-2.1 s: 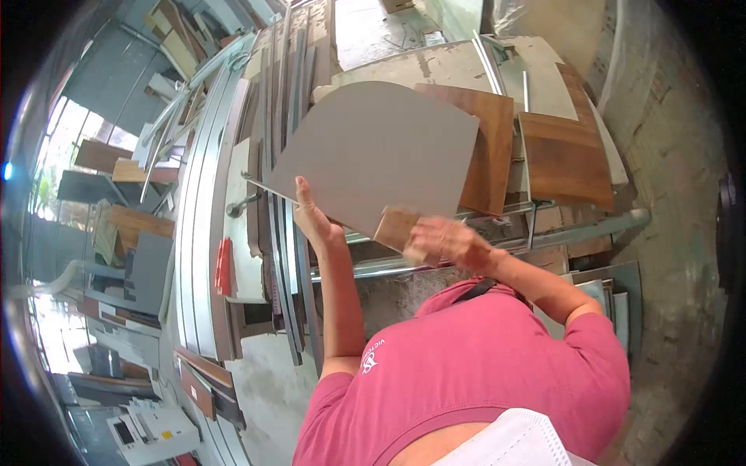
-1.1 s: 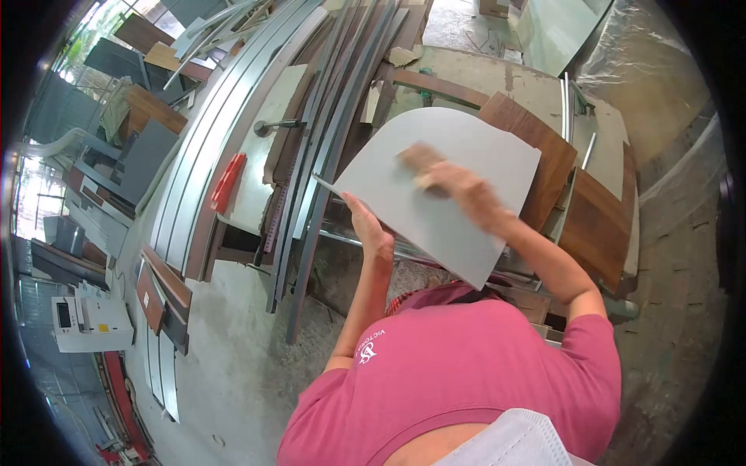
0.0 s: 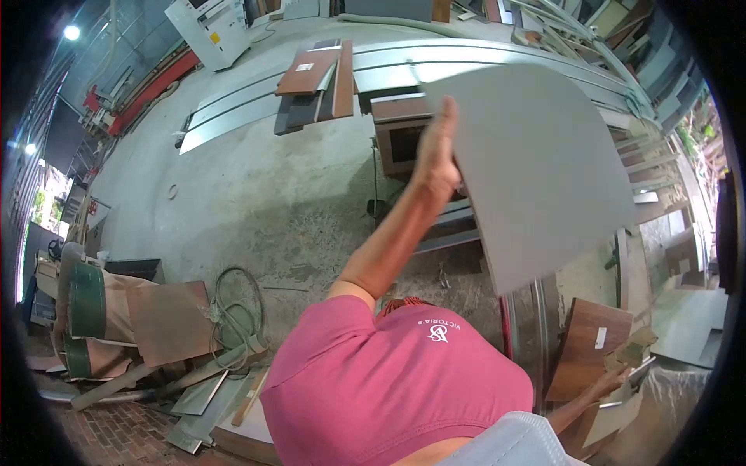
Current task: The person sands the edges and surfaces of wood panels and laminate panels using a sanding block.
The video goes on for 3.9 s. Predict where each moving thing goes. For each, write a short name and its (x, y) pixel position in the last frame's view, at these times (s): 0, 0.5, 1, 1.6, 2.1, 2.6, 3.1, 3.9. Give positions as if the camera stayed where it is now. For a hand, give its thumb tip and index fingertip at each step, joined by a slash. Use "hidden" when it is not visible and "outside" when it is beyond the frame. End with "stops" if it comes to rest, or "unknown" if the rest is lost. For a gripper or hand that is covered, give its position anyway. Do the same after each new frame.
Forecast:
grey laminate panel with rounded corner: (536, 169) (311, 52) (303, 68) (309, 68) stops
brown sanding pad: (629, 352) (610, 287) (602, 287) (608, 325) (622, 355) (599, 392) (619, 377) (609, 303)
left hand: (448, 99)/(462, 105) (246, 72)/(262, 70) (257, 93)/(268, 93) (272, 88)/(279, 95) (527, 259)/(531, 264) (567, 349)/(562, 353) (571, 343)/(566, 352) (570, 341)/(570, 346)
right hand: (626, 364)/(630, 366) (609, 306)/(616, 309) (597, 310)/(605, 313) (589, 339)/(595, 330) (605, 373)/(613, 371) (583, 402)/(593, 394) (610, 387)/(614, 379) (607, 327)/(607, 314)

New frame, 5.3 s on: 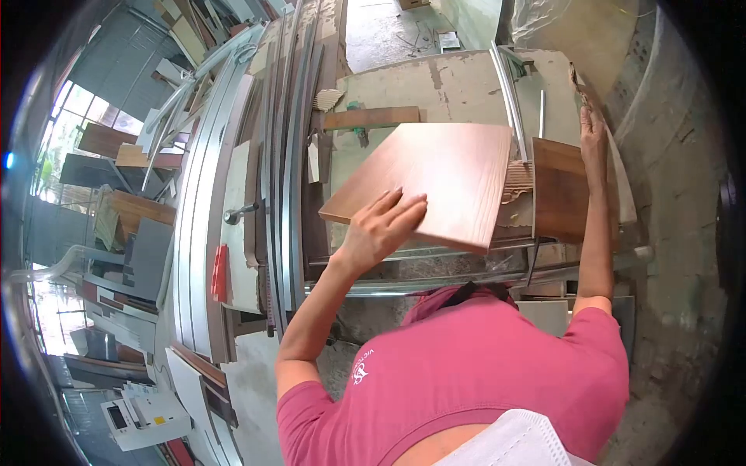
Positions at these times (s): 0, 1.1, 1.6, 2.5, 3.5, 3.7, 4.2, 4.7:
brown sanding pad: (578, 89) (411, 129) (375, 133) (479, 87) (398, 201) (397, 202) (466, 183) (603, 192)
square wood-grain panel with white label: (431, 181) (410, 208) (414, 213) (252, 287) (184, 395) (186, 390) stops
left hand: (407, 219)/(418, 199) (396, 263)/(365, 248) (363, 256)/(373, 247) (221, 344)/(230, 323) (191, 416)/(193, 410) (197, 408)/(200, 402) (180, 388)/(186, 385) (374, 266)/(392, 264)
right hand: (584, 110)/(582, 103) (417, 143)/(409, 143) (387, 143)/(377, 140) (489, 99)/(490, 84) (409, 222)/(422, 200) (406, 223)/(420, 200) (466, 197)/(476, 177) (610, 205)/(612, 191)

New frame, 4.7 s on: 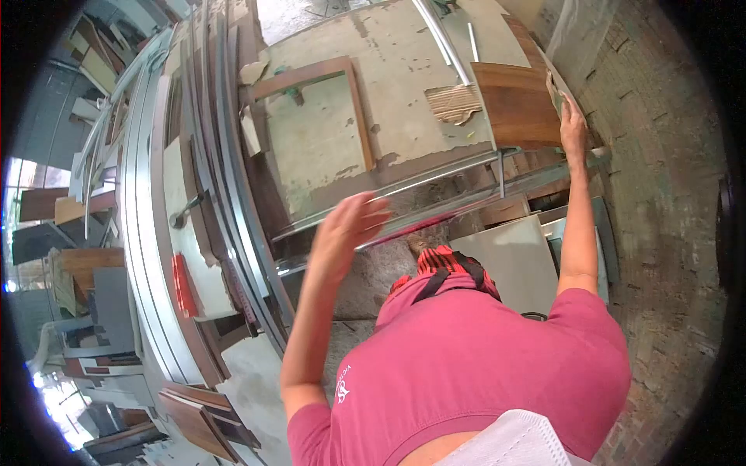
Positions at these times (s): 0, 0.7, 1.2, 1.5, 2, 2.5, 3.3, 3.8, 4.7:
brown sanding pad: (555, 93) (572, 125) (498, 110) (489, 101) (546, 104) (518, 127) (412, 72) (436, 80) (437, 94)
smaller brown wood-grain panel: (518, 106) (526, 95) (512, 91) (509, 95) (503, 100) stops
long dark grey strip: (237, 181) (237, 181) (237, 181) (237, 181) (237, 181) (237, 181) (237, 181) (245, 212) (277, 230)
left hand: (354, 198)/(371, 196) (506, 99)/(502, 118) (479, 92)/(489, 99) (462, 95)/(480, 102) (470, 100)/(478, 112) (479, 117)/(467, 127) (277, 356)/(277, 355) (305, 354)/(295, 354) (313, 377)/(304, 362)
right hand: (565, 102)/(563, 92) (581, 124)/(578, 124) (509, 136)/(502, 119) (502, 121)/(496, 106) (539, 113)/(545, 105) (533, 155)/(519, 139) (432, 86)/(413, 77) (403, 115)/(387, 99) (309, 345)/(307, 336)

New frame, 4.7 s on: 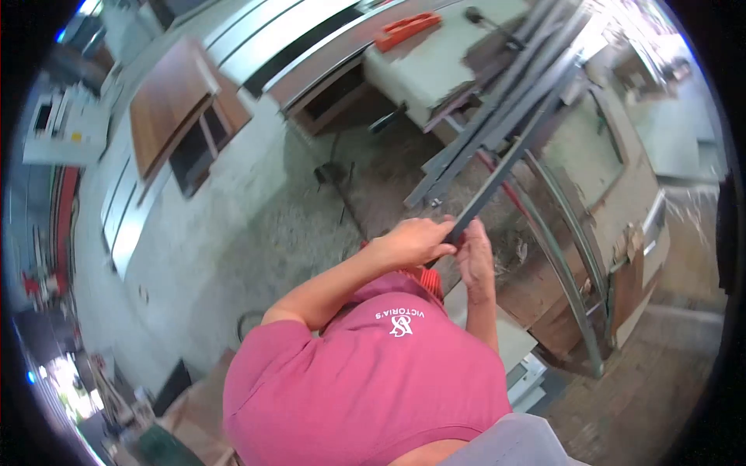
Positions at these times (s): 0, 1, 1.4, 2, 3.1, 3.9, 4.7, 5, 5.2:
long dark grey strip: (525, 140) (499, 174) (432, 217) (289, 250) (186, 313) (159, 323) (144, 323) stops
left hand: (452, 246)/(453, 223) (312, 264)/(326, 241) (262, 338)/(292, 319) (172, 296)/(194, 304) (138, 336)/(145, 339) (131, 332)/(138, 338) (121, 343)/(127, 345) (119, 347)/(124, 349) (119, 349)/(124, 352)
right hand: (476, 222)/(465, 210) (361, 297)/(369, 287) (259, 346)/(270, 340) (154, 322)/(166, 317) (124, 347)/(130, 346) (115, 346)/(122, 347) (119, 356)/(126, 358) stops

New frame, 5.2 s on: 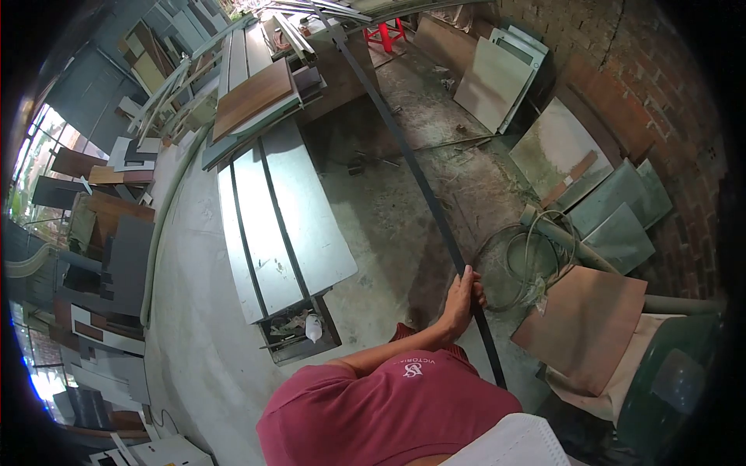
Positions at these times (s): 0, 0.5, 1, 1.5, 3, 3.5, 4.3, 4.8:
long dark grey strip: (424, 186) (414, 200) (415, 206) (423, 206) (394, 181) (384, 137) (356, 74) (331, 50)
left hand: (467, 266)/(476, 277) (461, 275)/(471, 285) (476, 304)/(487, 315) (496, 333)/(504, 349) (414, 200)/(432, 218) (395, 144)/(411, 162) (360, 83)/(375, 95) (338, 61)/(350, 71)
right hand: (502, 409)/(510, 394) (507, 411)/(514, 396) (513, 433)/(519, 421) (529, 449)/(531, 443) (473, 369)/(474, 356) (464, 288)/(461, 281) (424, 149)/(416, 160) (382, 102)/(375, 114)

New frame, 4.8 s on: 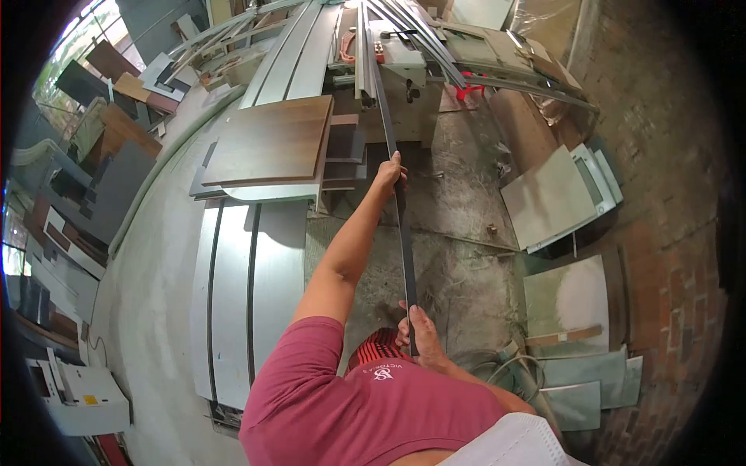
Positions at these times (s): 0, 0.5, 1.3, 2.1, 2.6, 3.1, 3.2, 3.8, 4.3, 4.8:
long dark grey strip: (393, 146) (374, 116) (368, 101) (368, 67) (371, 59) (372, 52) (373, 50) (367, 51) (365, 40) (370, 33)
left hand: (396, 151)/(406, 171) (392, 137)/(377, 140) (358, 237)/(359, 230) (382, 151)/(380, 156) (394, 127)/(388, 132) (385, 114)/(389, 122) (386, 113)/(389, 122) (386, 98)/(386, 110) (385, 80)/(377, 99) (382, 59)/(378, 76)
right hand: (416, 307)/(400, 306) (403, 247)/(390, 250) (393, 174)/(383, 179) (386, 115)/(379, 121) (386, 105)/(380, 112) (383, 97)/(382, 103) (382, 96)/(384, 97) (389, 86)/(378, 80) (387, 70)/(375, 70) (379, 55)/(372, 58)

